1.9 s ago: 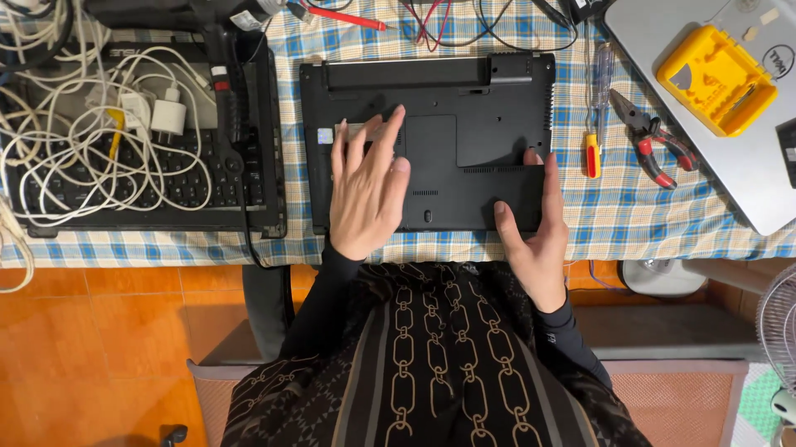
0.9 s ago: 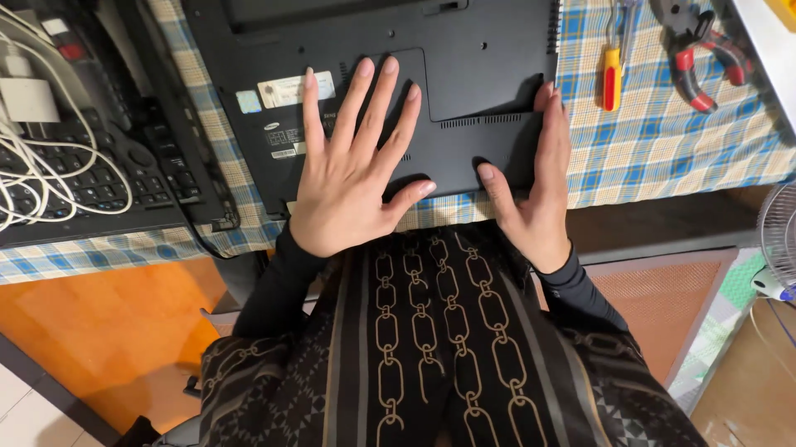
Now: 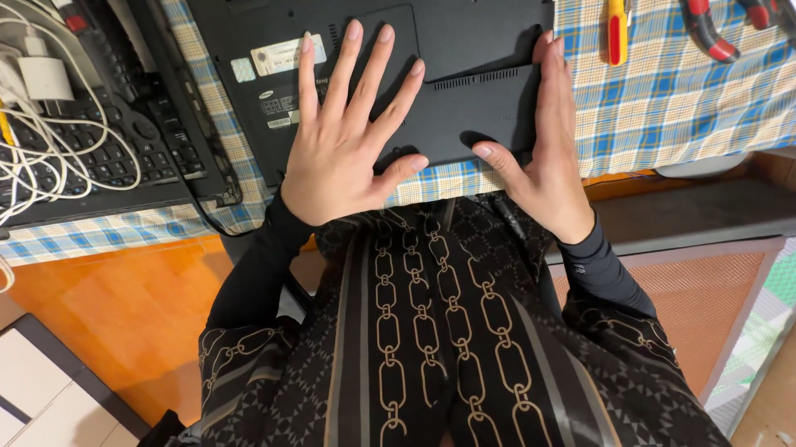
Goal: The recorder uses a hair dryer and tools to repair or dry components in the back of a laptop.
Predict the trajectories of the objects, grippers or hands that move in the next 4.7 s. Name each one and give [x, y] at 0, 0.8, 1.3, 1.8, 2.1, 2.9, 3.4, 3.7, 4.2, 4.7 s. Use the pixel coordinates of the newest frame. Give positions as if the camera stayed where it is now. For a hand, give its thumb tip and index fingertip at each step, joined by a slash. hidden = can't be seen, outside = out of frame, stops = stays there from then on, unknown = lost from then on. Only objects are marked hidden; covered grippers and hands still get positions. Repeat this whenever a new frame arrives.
black laptop bottom cover panel: [448, 118] [463, 118] [469, 117] [467, 111] [447, 99] [435, 108] [444, 115] [446, 107] [442, 108] [465, 106]
left hand: [431, 160]/[421, 70] [449, 149]/[452, 82] [472, 151]/[465, 77] [471, 145]/[463, 78] [473, 135]/[481, 79] [481, 132]/[487, 77] [485, 138]/[498, 85] [482, 136]/[496, 84] [481, 137]/[489, 75] [490, 142]/[497, 82]
right hand: [473, 150]/[559, 57] [483, 152]/[550, 58] [485, 150]/[548, 53] [494, 152]/[531, 52] [498, 148]/[538, 37] [503, 149]/[516, 68] [503, 161]/[506, 93] [504, 157]/[503, 89] [509, 137]/[530, 68] [505, 97]/[535, 21]

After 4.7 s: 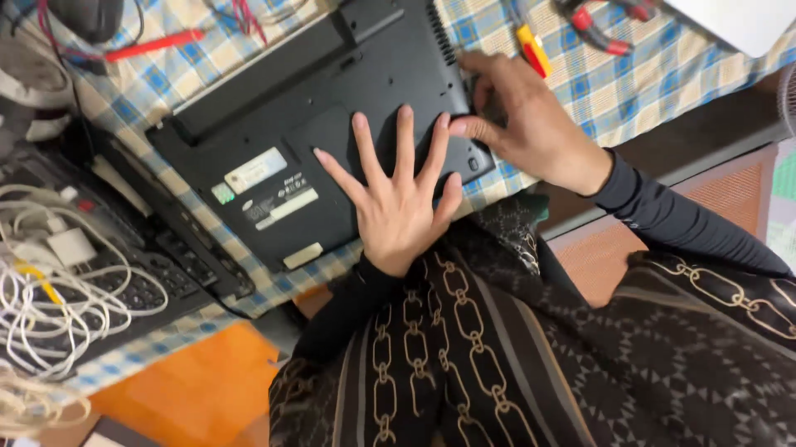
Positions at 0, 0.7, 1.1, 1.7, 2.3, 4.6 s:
black laptop bottom cover panel: [419, 155] [397, 195] [390, 202] [378, 186] [382, 197] [376, 184]
left hand: [451, 179]/[441, 129] [388, 210]/[355, 165] [340, 229]/[300, 186] [373, 220]/[316, 178] [384, 239]/[375, 208] [216, 262]/[179, 236]
right hand: [452, 140]/[460, 68] [461, 216]/[446, 174] [440, 217]/[426, 176] [408, 211]/[393, 160] [410, 236]/[388, 202] unknown

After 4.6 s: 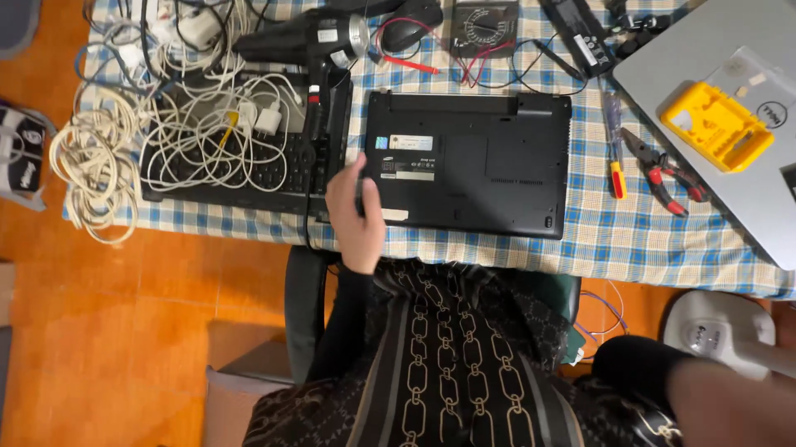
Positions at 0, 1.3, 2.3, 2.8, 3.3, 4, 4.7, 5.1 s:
screwdriver with yellow and red handle: [617, 171] [617, 171] [617, 171] [611, 183] [620, 203] [615, 186] stops
left hand: [375, 187]/[369, 162] [389, 171]/[376, 144] [434, 169]/[418, 135] [432, 170]/[417, 140] [432, 172]/[419, 142] [432, 173]/[418, 143] [434, 176]/[419, 146] [414, 169]/[404, 141]

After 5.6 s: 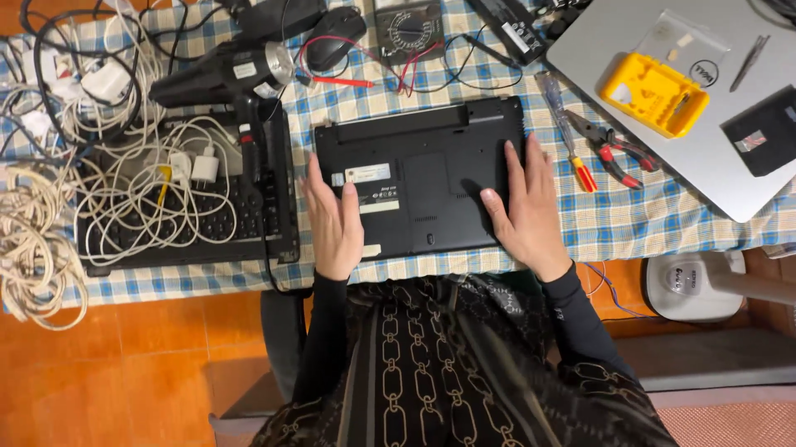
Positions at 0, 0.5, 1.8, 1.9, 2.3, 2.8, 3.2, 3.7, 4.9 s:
long black laptop battery: [505, 21] [505, 21] outside outside [416, 90] [419, 80] [416, 75] [411, 69] [414, 61]
left hand: [349, 185]/[313, 155] [369, 162]/[345, 130] [350, 74]/[353, 45] [355, 75]/[363, 46] [354, 74]/[371, 82] [363, 76]/[359, 52] [358, 77]/[348, 39] [342, 78]/[336, 43] [357, 86]/[344, 45]
right hand: [486, 191]/[511, 146] [507, 145]/[518, 114] outside [494, 47]/[492, 15] [450, 111]/[446, 70] [470, 90]/[476, 51] [465, 87]/[475, 50] [469, 77]/[472, 36] [472, 69]/[476, 31]

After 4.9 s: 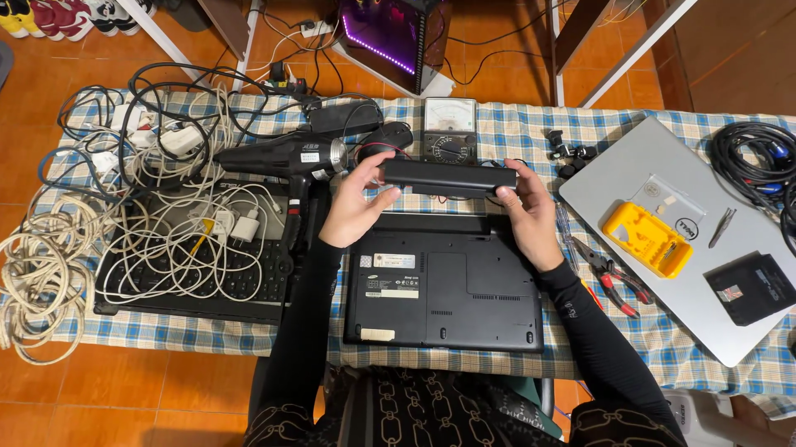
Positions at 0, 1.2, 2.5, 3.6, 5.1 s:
left hand: [399, 189]/[394, 155] [398, 173]/[393, 153] [408, 179]/[391, 152] stops

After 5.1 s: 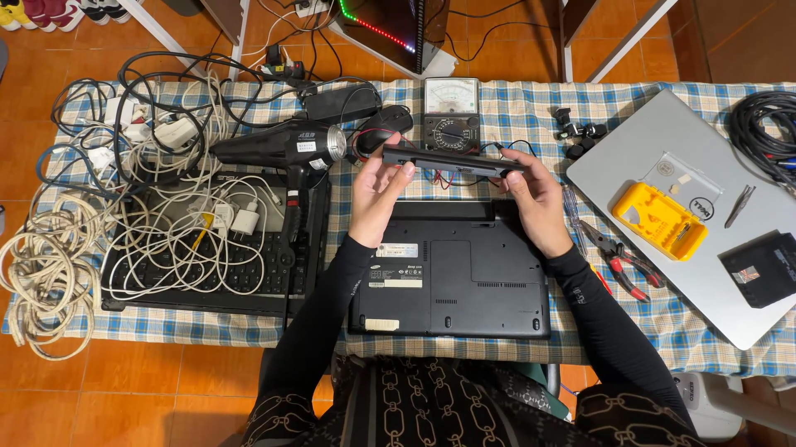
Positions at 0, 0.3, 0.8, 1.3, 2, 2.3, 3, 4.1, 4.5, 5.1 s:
long black laptop battery: [451, 161] [451, 161] [451, 164] [453, 163] [448, 167] [442, 174] [436, 189] [430, 195] [428, 203] [433, 206]
left hand: [410, 170]/[400, 136] [408, 168]/[394, 131] [409, 167]/[396, 143] [406, 167]/[396, 141] [389, 161]/[388, 131] [386, 174]/[386, 142] [388, 191]/[396, 174] [389, 183]/[389, 180] [390, 192]/[387, 187] [395, 190]/[394, 186]
right hand: [510, 174]/[504, 151] [507, 175]/[502, 151] [511, 174]/[503, 154] [509, 176]/[505, 159] [498, 186]/[504, 149] [488, 190]/[493, 157] [482, 204]/[483, 172] [481, 194]/[481, 181] [478, 195]/[480, 187] [481, 189]/[485, 192]

